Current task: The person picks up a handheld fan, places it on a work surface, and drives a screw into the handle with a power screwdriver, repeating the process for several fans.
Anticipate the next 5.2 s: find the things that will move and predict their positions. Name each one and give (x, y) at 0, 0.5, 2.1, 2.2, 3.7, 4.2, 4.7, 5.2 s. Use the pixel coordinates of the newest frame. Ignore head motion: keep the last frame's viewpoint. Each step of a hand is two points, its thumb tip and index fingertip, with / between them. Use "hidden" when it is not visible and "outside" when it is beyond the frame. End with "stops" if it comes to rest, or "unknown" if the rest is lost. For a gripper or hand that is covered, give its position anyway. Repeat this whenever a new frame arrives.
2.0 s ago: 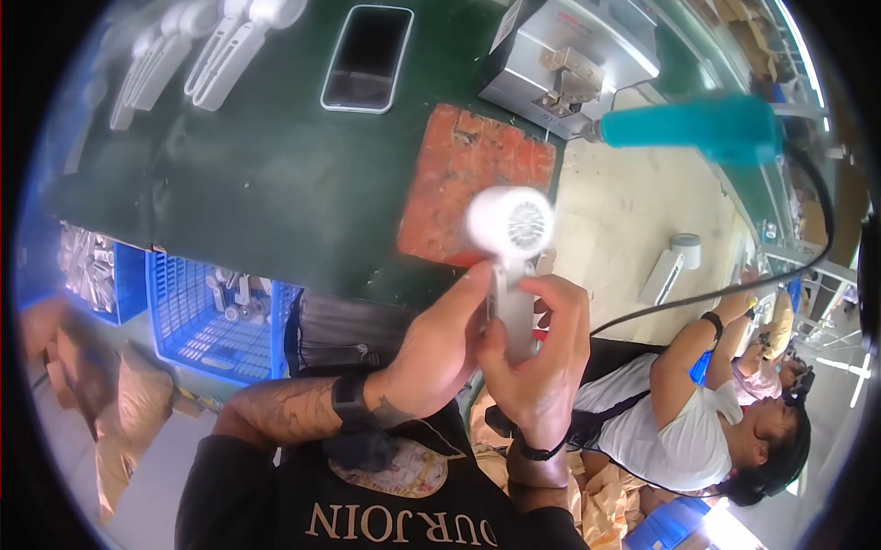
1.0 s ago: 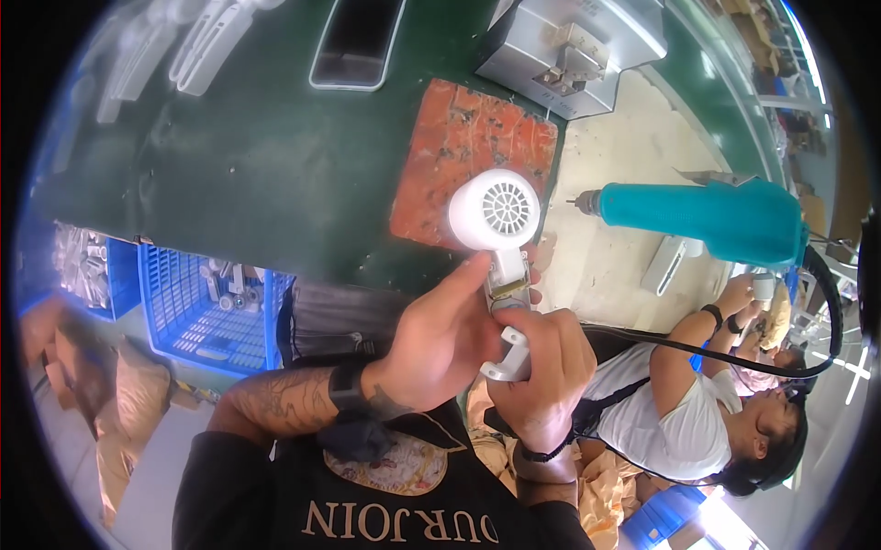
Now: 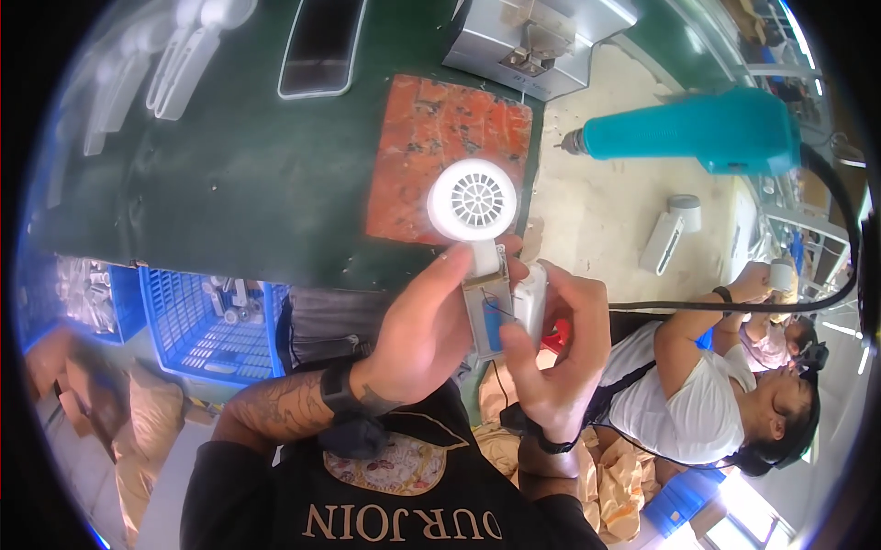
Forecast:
white handheld fan: (482, 254) (484, 251) (485, 172) (487, 168) (518, 146) (528, 150) (527, 157) (524, 149)
teal power screwdriver: (691, 132) (691, 132) (691, 132) (691, 132) (689, 6) (722, 130) (696, 119) (716, 36)
white fan handle cover: (530, 308) (495, 298) hidden hidden hidden hidden hidden hidden
left hand: (455, 249)/(516, 242) (440, 240)/(513, 238) (462, 221)/(447, 173) (454, 215)/(438, 171) (509, 187)/(523, 136) (509, 180)/(521, 127) (507, 182)/(518, 132) (502, 175)/(521, 132)
right hand: (504, 330)/(547, 269) (480, 307)/(521, 254) (553, 287)/(589, 239) (573, 260)/(631, 216) outside (726, 130)/(637, 62) (680, 106)/(613, 93) (686, 1)/outside

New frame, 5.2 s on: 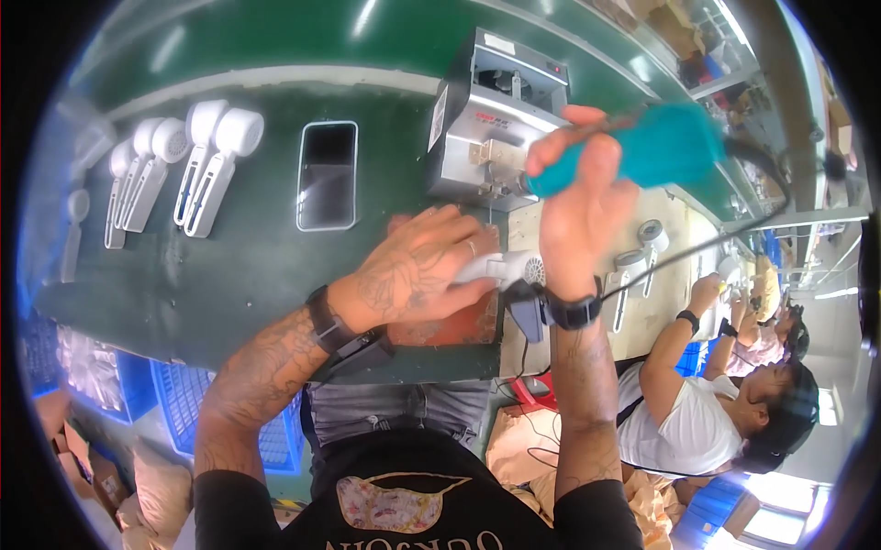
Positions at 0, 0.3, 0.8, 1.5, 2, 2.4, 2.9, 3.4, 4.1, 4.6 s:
white handheld fan: (496, 267) (488, 268) (495, 267) (482, 267) (259, 167) (219, 166) stops
white handheld fan: (624, 285) (624, 285) (624, 285) (624, 285) (624, 285) (624, 285) (624, 267) (543, 288) (462, 318) (477, 346)
teal power screwdriver: (630, 151) (610, 138) (634, 270) (605, 239) (639, 397) (636, 406) (641, 429) (625, 314) (622, 345) (610, 220)
white fan handle cover: hidden hidden hidden hidden hidden hidden hidden hidden (466, 357) (491, 372)
left hand: (482, 283)/(493, 247) (476, 280)/(495, 248) (477, 278)/(492, 243) (470, 278)/(485, 253) (252, 200)/(243, 172) (430, 197)/(423, 161) (619, 282)/(602, 261) (511, 297)/(521, 276) (459, 344)/(465, 311) (452, 344)/(492, 331)
right hand: (603, 139)/(566, 122) (573, 124)/(541, 124) (614, 282)/(570, 223) (568, 251)/(540, 234) (642, 424)/(595, 360) (611, 434)/(577, 373) (615, 436)/(591, 396) (607, 319)/(593, 287) (606, 386)/(637, 328) (480, 382)/(504, 340)

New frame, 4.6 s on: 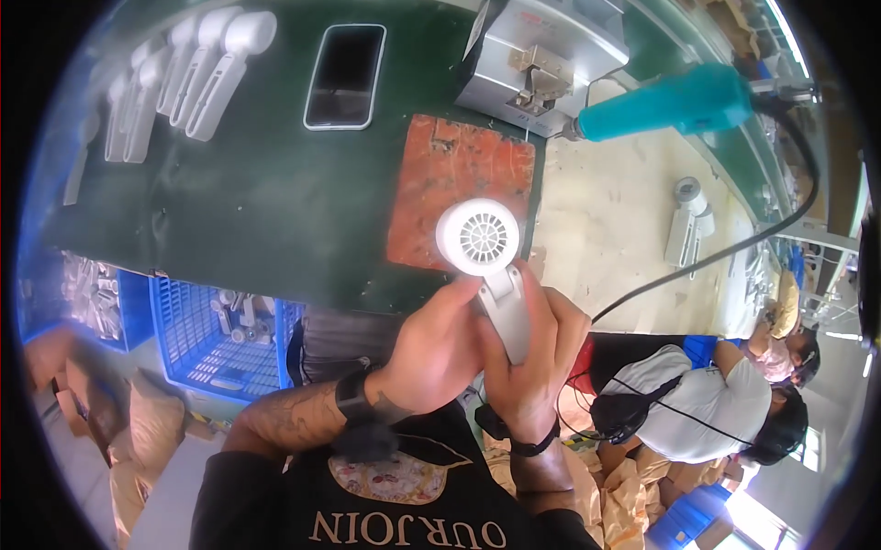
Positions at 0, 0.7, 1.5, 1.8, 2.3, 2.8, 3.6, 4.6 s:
white handheld fan: (496, 278) (494, 274) (487, 277) (491, 278) (494, 277) (438, 247) (494, 192) (534, 185)
teal power screwdriver: (663, 106) (663, 106) (663, 106) (663, 106) (663, 106) (663, 106) (675, 157) (690, 47)
white fan handle cover: (508, 313) (505, 358) (563, 325) (509, 326) (508, 322) hidden hidden hidden
left hand: (466, 271)/(516, 263) (472, 272)/(527, 263) (504, 314)/(518, 267) (456, 270)/(518, 268) (487, 288)/(519, 266) (439, 257)/(464, 216) (481, 216)/(486, 173) (507, 210)/(529, 168)
right hand: (493, 326)/(528, 277) (502, 342)/(511, 321) (528, 356)/(576, 302) (494, 334)/(537, 289) (485, 325)/(527, 284) (452, 352)/(473, 329) (627, 171)/(660, 144) (667, 18)/(620, 16)

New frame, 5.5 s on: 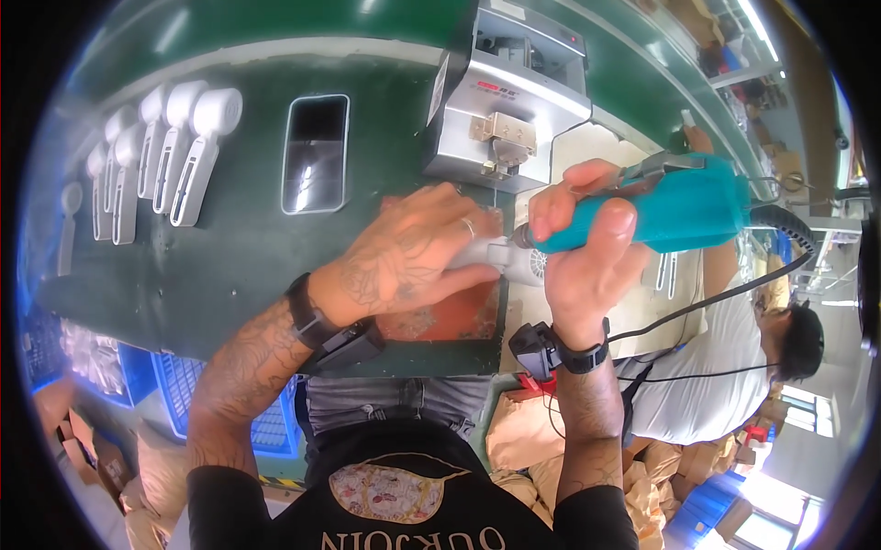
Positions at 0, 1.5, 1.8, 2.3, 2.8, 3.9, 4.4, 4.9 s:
white handheld fan: (501, 257) (505, 250) (502, 257) (508, 254) (456, 285) (216, 143) (213, 144) (223, 156)
teal power screwdriver: (643, 212) (669, 270) (653, 269) (659, 260) (658, 430) (641, 401) (638, 397) (663, 390)
left hand: (484, 273)/(493, 230) (479, 262)/(500, 225) (477, 266)/(496, 228) (485, 257)/(496, 227) (429, 298)/(432, 264) (217, 168)/(198, 151) (213, 169)/(194, 153) (381, 170)/(371, 129)
right hand: (634, 214)/(576, 172) (657, 272)/(596, 200) (630, 271)/(581, 211) (603, 247)/(567, 230) (663, 447)/(631, 372) (620, 421)/(588, 351) (616, 419)/(584, 344) (626, 407)/(598, 351)

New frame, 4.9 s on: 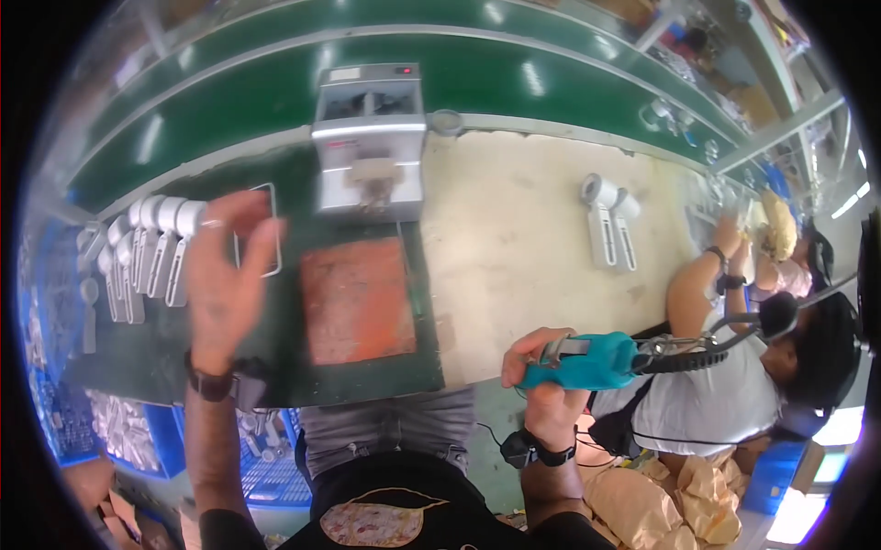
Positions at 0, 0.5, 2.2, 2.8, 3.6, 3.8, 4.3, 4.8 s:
white handheld fan: (600, 214) (607, 212) (400, 305) stops
teal power screwdriver: (578, 363) (605, 419) (470, 264) (469, 257) (466, 268) (466, 271) (469, 263) (475, 263)
left hand: (282, 229)/(269, 202) (620, 229)/(597, 209) (407, 325)/(403, 292) (406, 323)/(387, 303) (404, 327)/(402, 295) (405, 326)/(400, 296) (406, 325)/(385, 306) (404, 325)/(390, 302)
right hand: (545, 392)/(524, 344) (575, 438)/(555, 389) (466, 292)/(434, 222) (453, 282)/(429, 217) (452, 303)/(422, 226) stops

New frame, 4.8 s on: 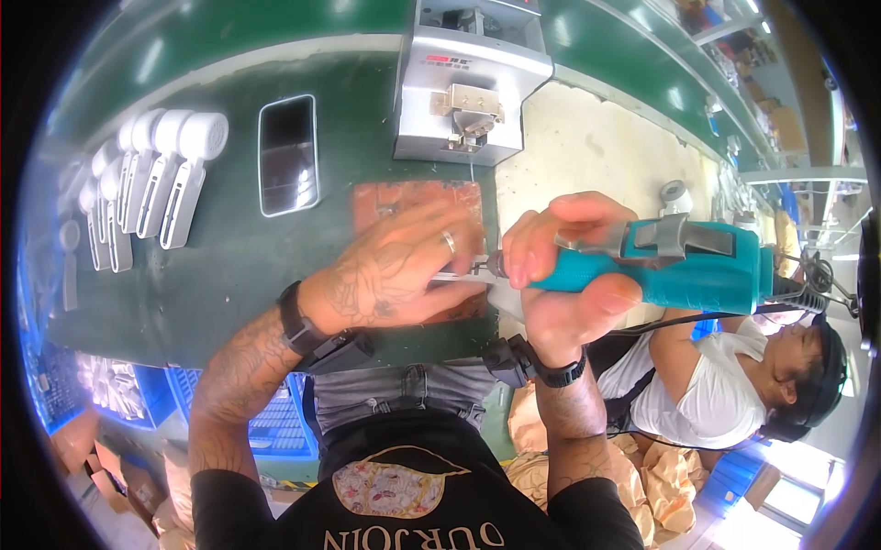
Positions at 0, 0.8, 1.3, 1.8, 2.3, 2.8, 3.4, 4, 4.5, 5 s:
white handheld fan: (480, 278) (480, 230) (479, 233) (478, 235) (479, 235) (469, 232) (475, 234) (479, 269) (230, 205) (83, 282)
teal power screwdriver: (643, 265) (605, 53) (609, 112) (613, 173) (604, 140) (573, 57) (617, 218) (661, 302) (641, 373) (642, 369)
left hand: (469, 289)/(461, 263) (462, 258)/(468, 201) (459, 257)/(466, 207) (459, 258)/(470, 198) (461, 256)/(469, 196) (451, 251)/(464, 196) (454, 248)/(467, 199) (455, 288)/(462, 251) (213, 254)/(259, 249) (96, 296)/(99, 295)
right hand: (644, 311)/(552, 193) (575, 33)/(522, 31) (577, 104)/(521, 88) (579, 179)/(534, 155) (578, 133)/(530, 127) (529, 45)/(493, 61) (604, 233)/(544, 176) (676, 324)/(608, 254) (657, 415)/(614, 338) (639, 410)/(598, 331)

